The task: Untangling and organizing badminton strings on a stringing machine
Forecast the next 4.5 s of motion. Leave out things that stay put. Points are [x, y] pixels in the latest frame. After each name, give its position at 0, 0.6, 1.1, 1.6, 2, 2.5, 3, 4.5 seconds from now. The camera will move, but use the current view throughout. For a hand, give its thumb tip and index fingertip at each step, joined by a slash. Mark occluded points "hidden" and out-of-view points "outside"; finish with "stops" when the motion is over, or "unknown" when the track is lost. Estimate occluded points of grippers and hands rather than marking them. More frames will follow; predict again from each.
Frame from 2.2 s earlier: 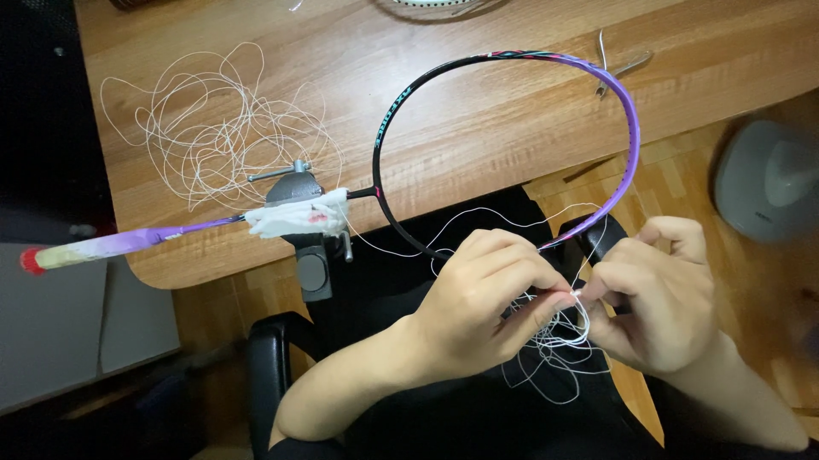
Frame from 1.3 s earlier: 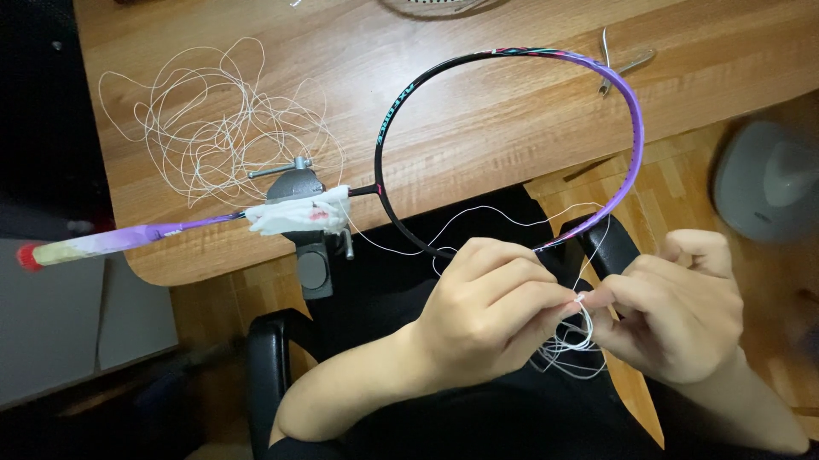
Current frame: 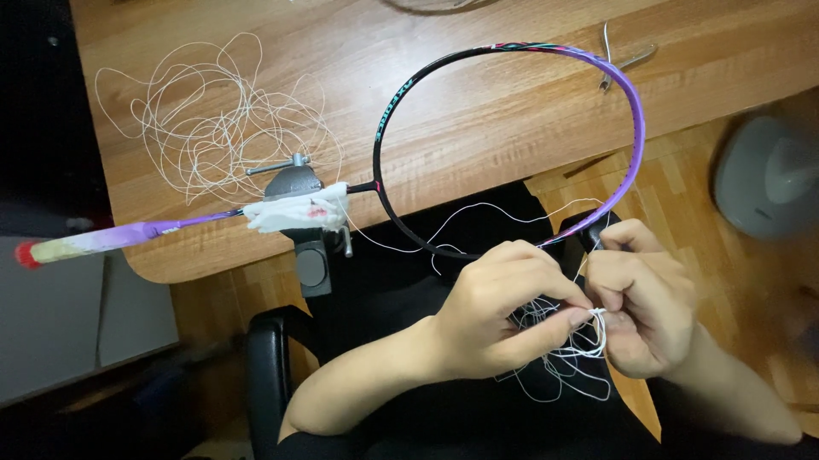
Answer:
knotted bundle of white string: [572, 340] [574, 327] [567, 310] [572, 304] [579, 304] [566, 302] [566, 318] [560, 325]
left hand: [584, 313]/[581, 308] [580, 296]/[562, 295] [540, 286]/[535, 291] [563, 293]/[570, 286] [573, 290]/[576, 284] [567, 277]/[577, 263] [558, 295]/[583, 294] [548, 297]/[543, 299]
right hand: [607, 309]/[611, 313] [586, 294]/[592, 301] [594, 283]/[603, 292] [672, 263]/[662, 263] [625, 299]/[640, 253] [587, 269]/[592, 274] [591, 282]/[586, 293] [635, 303]/[630, 286]

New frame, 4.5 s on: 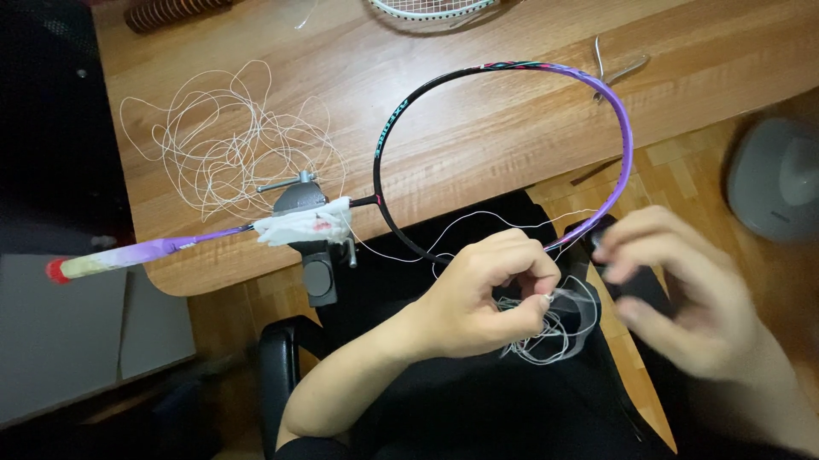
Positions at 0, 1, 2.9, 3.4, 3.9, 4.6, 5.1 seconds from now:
knotted bundle of white string: [553, 327] [564, 316] [548, 269] [554, 267] [577, 296] [555, 328] [573, 307]
left hand: [542, 300]/[536, 301] [577, 282]/[575, 278] [524, 290]/[516, 297] [527, 284]/[522, 288] [573, 288]/[546, 303] [577, 302]/[547, 296] [556, 322]/[543, 319]
right hand: [628, 305]/[624, 288] [574, 271]/[583, 282] unknown

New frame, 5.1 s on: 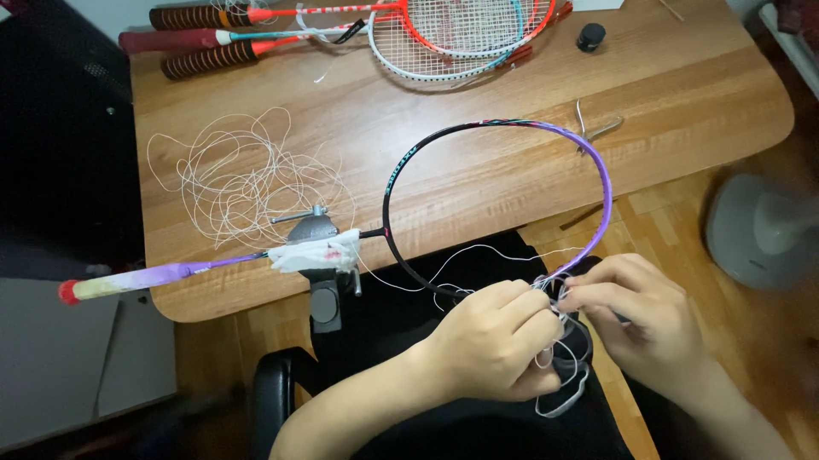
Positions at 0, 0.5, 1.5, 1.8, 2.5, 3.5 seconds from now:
knotted bundle of white string: [563, 335] [551, 316] [555, 334] [559, 340] [559, 330] [563, 354]
left hand: [548, 347]/[535, 343] [535, 337]/[535, 340] [560, 304]/[564, 310] [559, 310]/[565, 311] [550, 306]/[556, 316] [550, 316]/[560, 322]
right hand: [582, 295]/[563, 304] [579, 284]/[572, 301] [570, 319]/[575, 315] [580, 323]/[584, 324] [584, 313]/[574, 304] [610, 336]/[615, 347]

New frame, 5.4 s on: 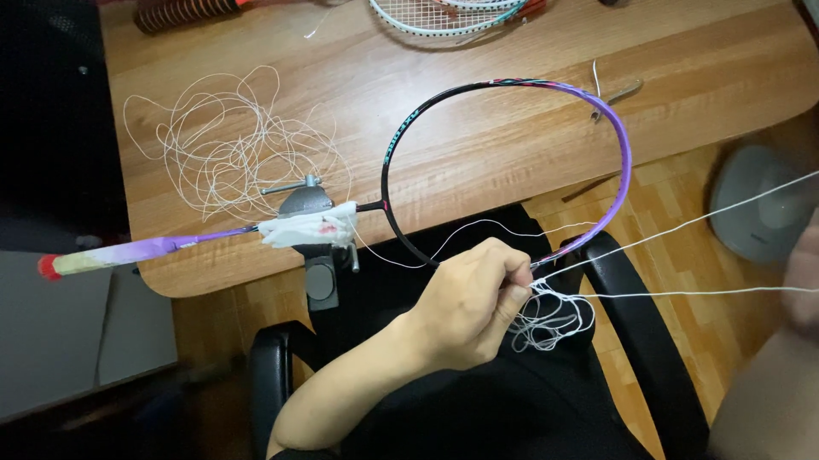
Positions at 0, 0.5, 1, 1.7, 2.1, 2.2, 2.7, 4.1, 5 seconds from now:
knotted bundle of white string: [548, 316] [549, 299] [542, 293] [579, 340] [589, 348] [592, 348] [585, 348] [554, 363] [567, 330]
left hand: [523, 282]/[520, 287] [518, 280]/[516, 283] [508, 277]/[507, 283] [572, 308]/[573, 315] [561, 309]/[578, 313] [561, 304]/[580, 309] [559, 305]/[581, 308] [575, 302]/[548, 313] [578, 310]/[549, 315]

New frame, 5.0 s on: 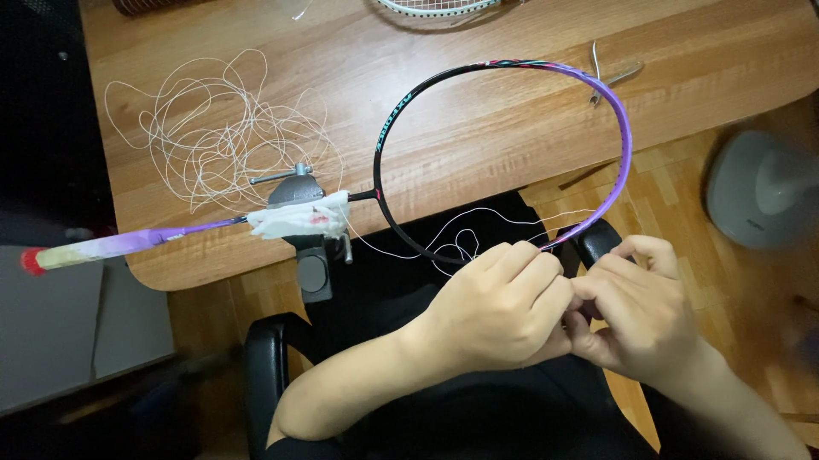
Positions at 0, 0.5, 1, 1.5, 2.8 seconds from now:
knotted bundle of white string: [563, 322] [550, 348] [563, 353] [561, 362] [550, 329]
left hand: [574, 302]/[545, 307] [566, 302]/[571, 291] [569, 312]/[555, 304] [564, 300]/[558, 307] [570, 295]/[560, 300]
right hand: [571, 297]/[576, 305] [579, 304]/[585, 306] [579, 313]/[582, 317] [584, 303]/[585, 320] [586, 292]/[584, 310]

